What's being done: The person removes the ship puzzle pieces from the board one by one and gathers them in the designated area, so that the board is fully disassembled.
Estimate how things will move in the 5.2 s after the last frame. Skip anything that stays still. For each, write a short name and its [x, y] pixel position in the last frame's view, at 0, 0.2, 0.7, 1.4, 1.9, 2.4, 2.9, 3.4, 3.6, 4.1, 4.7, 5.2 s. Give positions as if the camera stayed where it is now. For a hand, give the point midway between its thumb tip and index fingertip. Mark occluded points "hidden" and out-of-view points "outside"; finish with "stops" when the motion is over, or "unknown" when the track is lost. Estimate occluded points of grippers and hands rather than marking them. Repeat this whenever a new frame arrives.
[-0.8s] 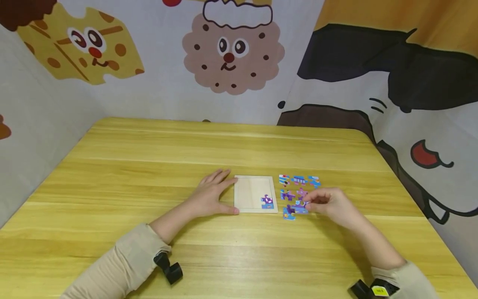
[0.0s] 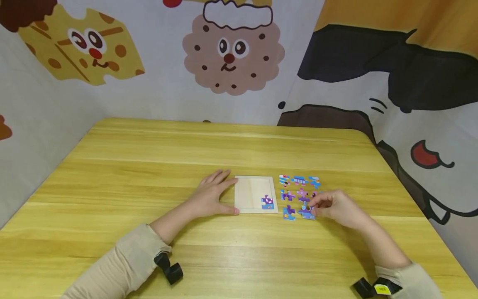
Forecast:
right hand: [312, 212] [311, 212] [311, 212] [295, 204] [279, 202] [271, 202] [270, 203] [270, 204] [270, 204] [270, 204] [271, 201] [272, 199]

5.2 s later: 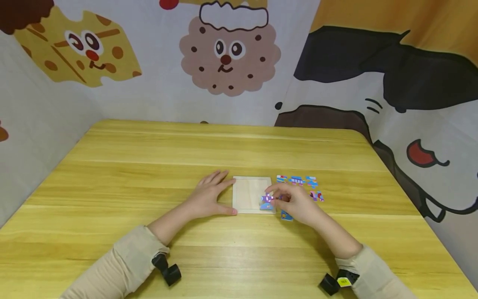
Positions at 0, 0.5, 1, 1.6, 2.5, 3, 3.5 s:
blue corner puzzle piece with lifebuoy: [267, 203] [278, 204] [294, 206] [310, 206] [325, 211] [322, 212] hidden
right hand: [270, 199] [281, 201] [298, 202] [314, 203] [328, 208] [324, 208] unknown

